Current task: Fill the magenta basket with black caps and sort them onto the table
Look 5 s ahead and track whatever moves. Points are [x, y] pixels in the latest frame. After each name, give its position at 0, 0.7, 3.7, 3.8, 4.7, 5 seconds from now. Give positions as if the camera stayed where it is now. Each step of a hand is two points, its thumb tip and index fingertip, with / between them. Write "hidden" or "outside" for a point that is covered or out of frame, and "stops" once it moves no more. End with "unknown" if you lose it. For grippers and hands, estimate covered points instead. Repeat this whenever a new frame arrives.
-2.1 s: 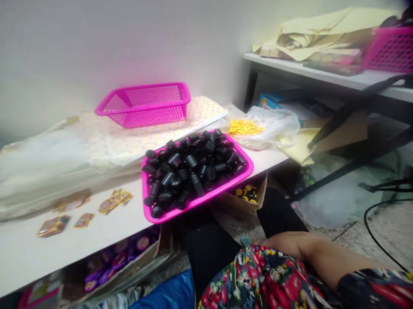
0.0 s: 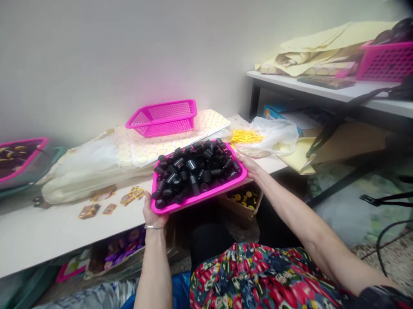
magenta basket of black caps: [197, 174] [250, 219] [256, 227] stops
left hand: [146, 193]/[158, 183] [186, 241]/[190, 231] [197, 195]/[197, 187] [199, 197]/[203, 190] [218, 186]/[214, 177] [221, 184]/[216, 176]
right hand: [232, 155]/[229, 157] [300, 196]/[294, 193] unknown

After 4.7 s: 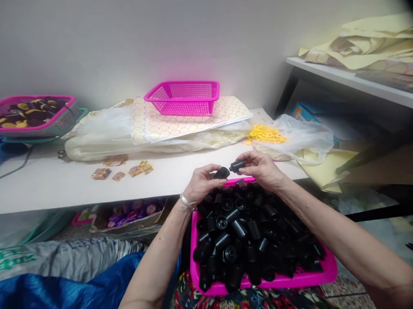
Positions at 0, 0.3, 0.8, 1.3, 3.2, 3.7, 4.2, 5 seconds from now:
black plastic cap: [222, 173] [223, 173] [224, 168] [233, 168] [191, 159] stops
left hand: [227, 182]/[225, 171] [230, 181]/[227, 170] [231, 175]/[226, 164] [246, 181]/[241, 170] unknown
right hand: [238, 174]/[238, 163] [238, 174]/[239, 164] [242, 167]/[242, 161] [245, 169]/[245, 159] [248, 192]/[244, 188] [249, 193]/[237, 188] [245, 191]/[236, 185] [237, 174]/[235, 168]

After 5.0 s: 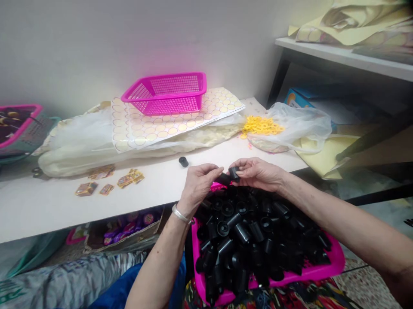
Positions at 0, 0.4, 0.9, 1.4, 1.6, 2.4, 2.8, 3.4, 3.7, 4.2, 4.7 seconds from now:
black plastic cap: [223, 179] [226, 171] [230, 175] [218, 172] [186, 166] [184, 152] [182, 151] [168, 158] stops
black plastic cap: [234, 173] [240, 168] [237, 164] hidden hidden hidden hidden hidden hidden hidden hidden
black plastic cap: hidden hidden hidden hidden hidden hidden hidden [245, 174] [242, 182] [239, 186] [241, 193]
left hand: [226, 171]/[224, 175] [241, 177]/[232, 160] [244, 186]/[224, 151] [226, 176]/[217, 156] [196, 167]/[190, 160] [190, 155]/[182, 150] [186, 152]/[183, 152] [180, 156]/[166, 152] [221, 219]/[233, 202] [225, 210]/[231, 204] [224, 201]/[228, 200]
right hand: [236, 178]/[233, 170] [239, 171]/[241, 166] [238, 170]/[240, 171] [225, 191]/[221, 168] [238, 171]/[237, 157] [248, 179]/[245, 173] [245, 184]/[241, 184] [245, 181]/[239, 174] [244, 190]/[239, 181] [242, 195]/[237, 184] [247, 199]/[236, 193]

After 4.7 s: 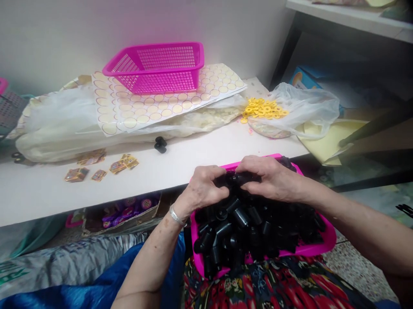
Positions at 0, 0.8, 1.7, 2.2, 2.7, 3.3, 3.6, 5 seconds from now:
black plastic cap: [223, 182] [227, 181] [185, 154] [158, 153] stops
left hand: [222, 187]/[226, 185] [224, 187]/[223, 187] [193, 157]/[188, 151] [166, 155]/[161, 155] [167, 157]/[158, 158] [223, 196]/[222, 183] [223, 192]/[222, 185] [222, 193]/[219, 179]
right hand: [247, 185]/[235, 179] [247, 181]/[239, 182] [233, 159]/[232, 150] [244, 164]/[241, 159] [241, 184]/[236, 184] [246, 195]/[241, 200] [246, 200]/[241, 198] [245, 197]/[244, 195]

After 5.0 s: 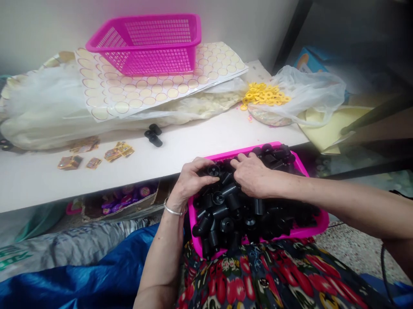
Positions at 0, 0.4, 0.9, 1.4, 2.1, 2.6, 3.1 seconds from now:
black plastic cap: [214, 172] [216, 174] [217, 172] [217, 174] [206, 166] [148, 148] hidden
black plastic cap: hidden [239, 170] [231, 169] [230, 169] hidden hidden hidden
left hand: [220, 180]/[216, 166] [224, 183]/[222, 168] [226, 179]/[231, 167] [225, 183]/[230, 167] [220, 171]/[219, 157] [157, 149]/[150, 146] [166, 143]/[162, 143]
right hand: [243, 184]/[242, 182] [249, 177]/[247, 174] [239, 172]/[238, 175] [230, 171]/[233, 176] [214, 186]/[204, 171] [236, 154]/[234, 149] [247, 167]/[242, 165]

